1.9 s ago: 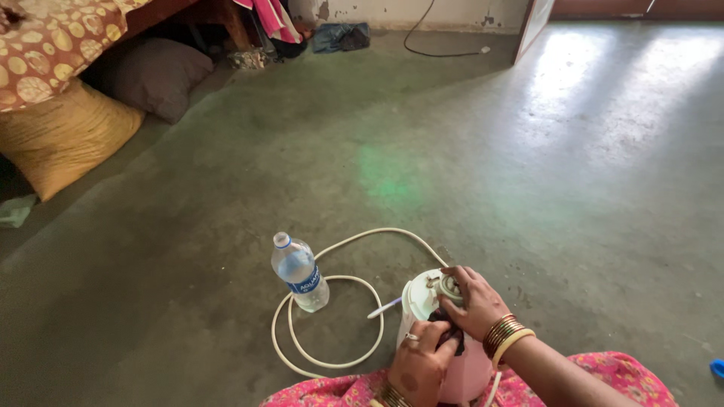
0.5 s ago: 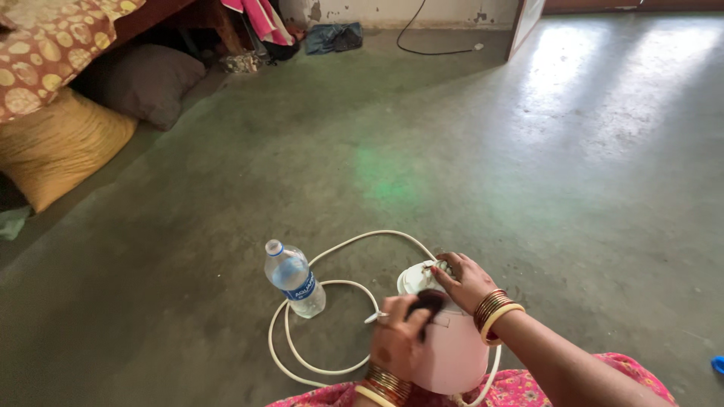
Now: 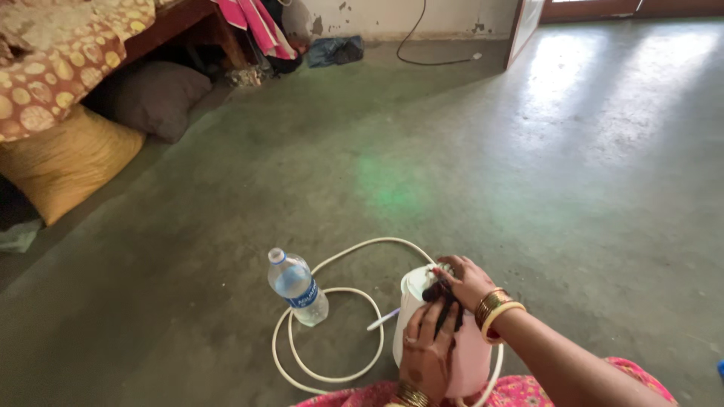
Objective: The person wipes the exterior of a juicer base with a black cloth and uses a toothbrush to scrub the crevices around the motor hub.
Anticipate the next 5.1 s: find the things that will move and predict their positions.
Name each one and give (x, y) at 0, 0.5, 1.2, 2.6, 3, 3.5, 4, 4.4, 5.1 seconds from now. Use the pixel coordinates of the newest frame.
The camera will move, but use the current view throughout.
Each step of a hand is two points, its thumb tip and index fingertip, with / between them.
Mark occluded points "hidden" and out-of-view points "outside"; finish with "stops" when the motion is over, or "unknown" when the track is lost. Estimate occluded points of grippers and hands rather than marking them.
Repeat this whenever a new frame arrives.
white juicer base with cord: (443, 335) (444, 330) (438, 320) (455, 303) (450, 301) (425, 311) (412, 324) (412, 333) (421, 333)
black cloth: (443, 300) (387, 311) (437, 265) (450, 345) (457, 317) (431, 311) (400, 340) (436, 304) (476, 324)
left hand: (451, 338)/(454, 303) (383, 320)/(369, 290) (433, 264)/(423, 253) (424, 259)/(429, 238) (424, 257)/(432, 237) (382, 273)/(396, 250) (388, 279)/(372, 262) (390, 290)/(378, 273) (399, 290)/(383, 271)
right hand: (434, 269)/(439, 259) (429, 269)/(435, 259) (451, 239)/(442, 227) (449, 345)/(453, 316) (451, 325)/(458, 285) (429, 325)/(426, 278) (403, 377)/(384, 346) (432, 305)/(438, 266) (472, 314)/(469, 296)

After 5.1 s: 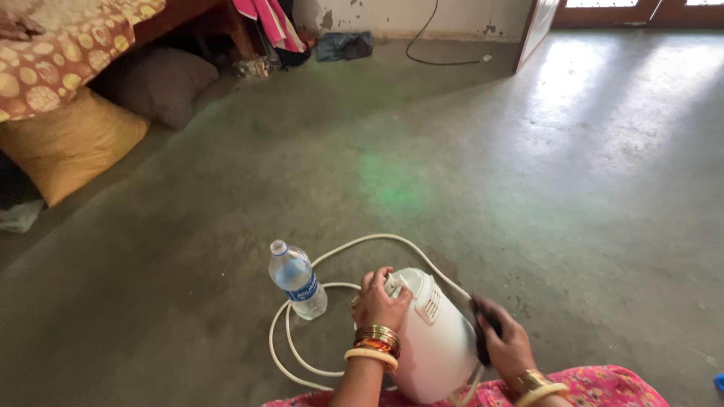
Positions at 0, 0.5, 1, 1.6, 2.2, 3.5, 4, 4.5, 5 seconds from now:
white juicer base with cord: (428, 336) (429, 336) (416, 322) (419, 307) (423, 308) (421, 319) (425, 318) (430, 319) (432, 321)
black cloth: (484, 329) (437, 330) (438, 296) (447, 262) stops
white and purple toothbrush: hidden hidden hidden (428, 293) (447, 235) (446, 308) (466, 298) (461, 329) (467, 338)
left hand: (406, 290)/(390, 271) (405, 298)/(388, 276) (394, 297)/(370, 278) (395, 297)/(373, 274) (396, 286)/(376, 268) (402, 280)/(377, 263) (406, 284)/(381, 265) (409, 283)/(384, 263) (417, 284)/(393, 262)
right hand: (480, 319)/(477, 300) (454, 366)/(429, 333) (437, 289)/(430, 282) (432, 284)/(422, 282) (453, 232)/(447, 226) (452, 322)/(443, 312) (460, 281)/(452, 301) (477, 347)/(467, 329) (477, 350)/(472, 338)

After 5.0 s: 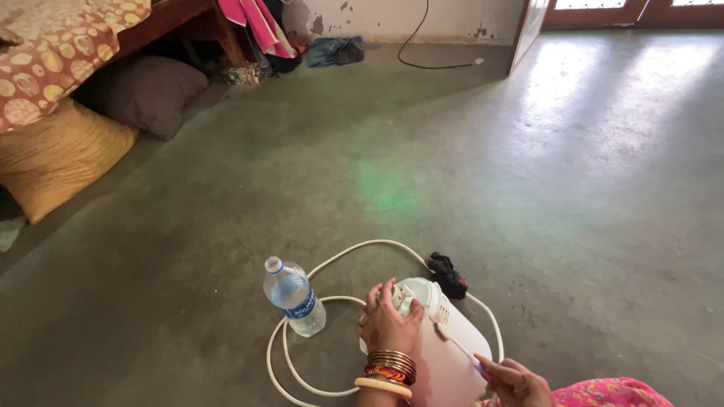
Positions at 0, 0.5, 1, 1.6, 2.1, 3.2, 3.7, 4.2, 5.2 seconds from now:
white juicer base with cord: (436, 344) (445, 348) (446, 348) (449, 350) (453, 352) (448, 350) stops
white and purple toothbrush: (471, 357) (475, 346) (483, 352) (485, 354) (487, 356) (486, 351) (489, 360) (493, 361) (487, 358)
left hand: (418, 304)/(391, 280) (432, 301)/(406, 277) (436, 299)/(411, 275) (439, 301)/(414, 277) (448, 307)/(421, 276) (439, 298)/(415, 273) stops
right hand: (482, 370)/(476, 357) (488, 364)/(484, 347) (499, 369)/(494, 351) (501, 371)/(494, 356) (497, 373)/(493, 351) (497, 370)/(492, 353) (499, 375)/(493, 355) (503, 374)/(496, 357) (497, 373)/(491, 355)

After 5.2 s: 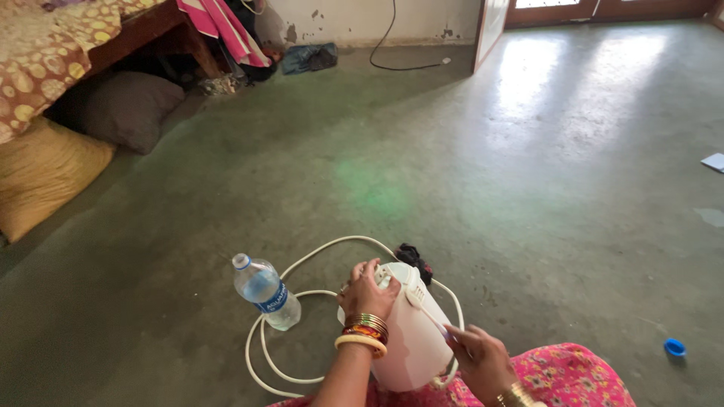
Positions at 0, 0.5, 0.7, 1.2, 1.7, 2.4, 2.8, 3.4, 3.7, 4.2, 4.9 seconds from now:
white juicer base with cord: (405, 328) (403, 330) (396, 332) (390, 335) (382, 343) (369, 335) (371, 329) (375, 328) (374, 326) (376, 319) (387, 311)
black cloth: (413, 263) (413, 263) (413, 263) (413, 263) (413, 263) (413, 263) (413, 263) (413, 263) (413, 263) (413, 263) (399, 246)
white and purple toothbrush: (443, 331) (439, 328) (433, 329) (421, 345) (415, 334) (391, 323) (381, 269) (383, 261) (386, 260) (435, 272) (440, 270)
left hand: (395, 282)/(376, 260) (387, 287)/(378, 264) (378, 289)/(374, 265) (378, 287)/(364, 266) (349, 302)/(346, 280) (327, 296)/(330, 275) (327, 293)/(330, 273) (330, 292)/(333, 273) (330, 292)/(333, 274) (333, 290)/(335, 273) (351, 283)/(346, 266)
right hand: (452, 344)/(448, 328) (446, 345)/(440, 335) (438, 344)/(435, 336) (426, 358)/(422, 358) (425, 353)/(420, 344) (409, 341)/(399, 327) (398, 272)/(390, 268) (398, 264)/(393, 258) (402, 262)/(396, 255) (449, 277)/(452, 273) (399, 242)/(403, 230)

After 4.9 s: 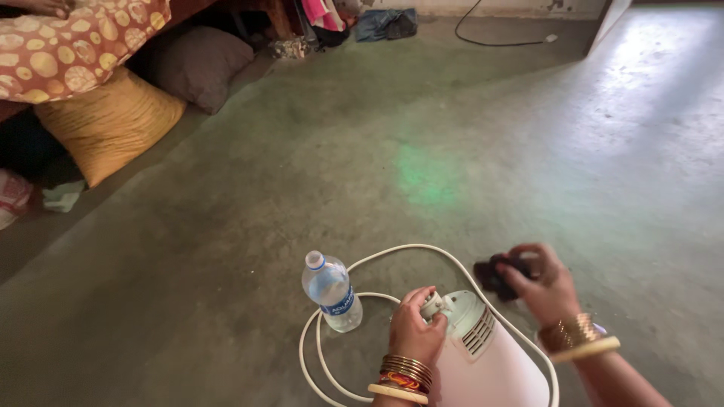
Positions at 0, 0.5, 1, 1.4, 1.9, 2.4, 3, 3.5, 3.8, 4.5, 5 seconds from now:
white juicer base with cord: (484, 358) (488, 397) (497, 399) (496, 399) (492, 398) (500, 399) (483, 383) (480, 381) (476, 379) (465, 352) (464, 315)
black cloth: (503, 276) (503, 343) outside (522, 369) (520, 375) (532, 383) (517, 348) (502, 364) (510, 351) (526, 334) (512, 307)
left hand: (439, 313)/(432, 288) (463, 329)/(466, 304) (464, 321)/(462, 303) (461, 319)/(456, 302) (464, 321)/(458, 303) (488, 327)/(454, 305) (459, 320)/(444, 298) (451, 320)/(440, 297) (449, 320)/(438, 296) (419, 300)/(414, 286) (434, 272)/(415, 252)
right hand: (502, 269)/(508, 254) (496, 380)/(485, 356) outside (509, 400)/(495, 360) outside/(486, 378) (531, 378)/(526, 349) (505, 343)/(515, 327) (491, 369)/(493, 354) (494, 347)/(498, 328) (526, 335)/(532, 329) (511, 310)/(512, 295)

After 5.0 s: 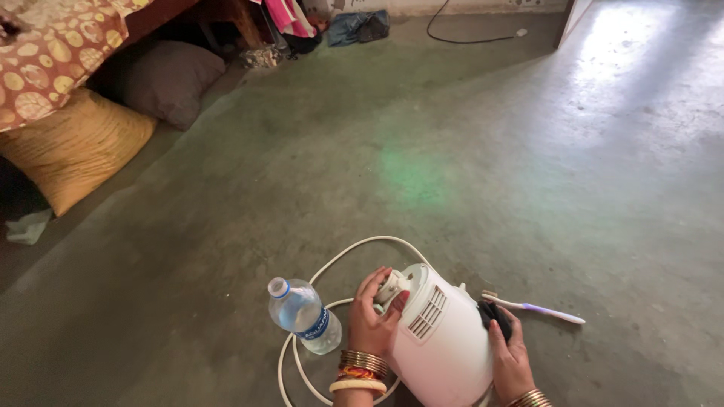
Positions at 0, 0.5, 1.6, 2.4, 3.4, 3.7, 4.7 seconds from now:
white juicer base with cord: (441, 337) (437, 339) (433, 335) (435, 333) (435, 346) (437, 349) (415, 317)
black cloth: (494, 319) (443, 305) (439, 302) (449, 294) (454, 324) (472, 310) (463, 282)
left hand: (406, 293)/(388, 271) (413, 298)/(388, 269) (408, 292)/(377, 269) (416, 293)/(382, 268) (421, 298)/(397, 278) (424, 304)/(400, 283) (392, 267)/(377, 277)
right hand: (493, 323)/(493, 306) (433, 331)/(433, 297) (429, 324)/(427, 288) (441, 306)/(439, 274) (458, 370)/(432, 337) (476, 322)/(465, 292) (464, 284)/(453, 273)

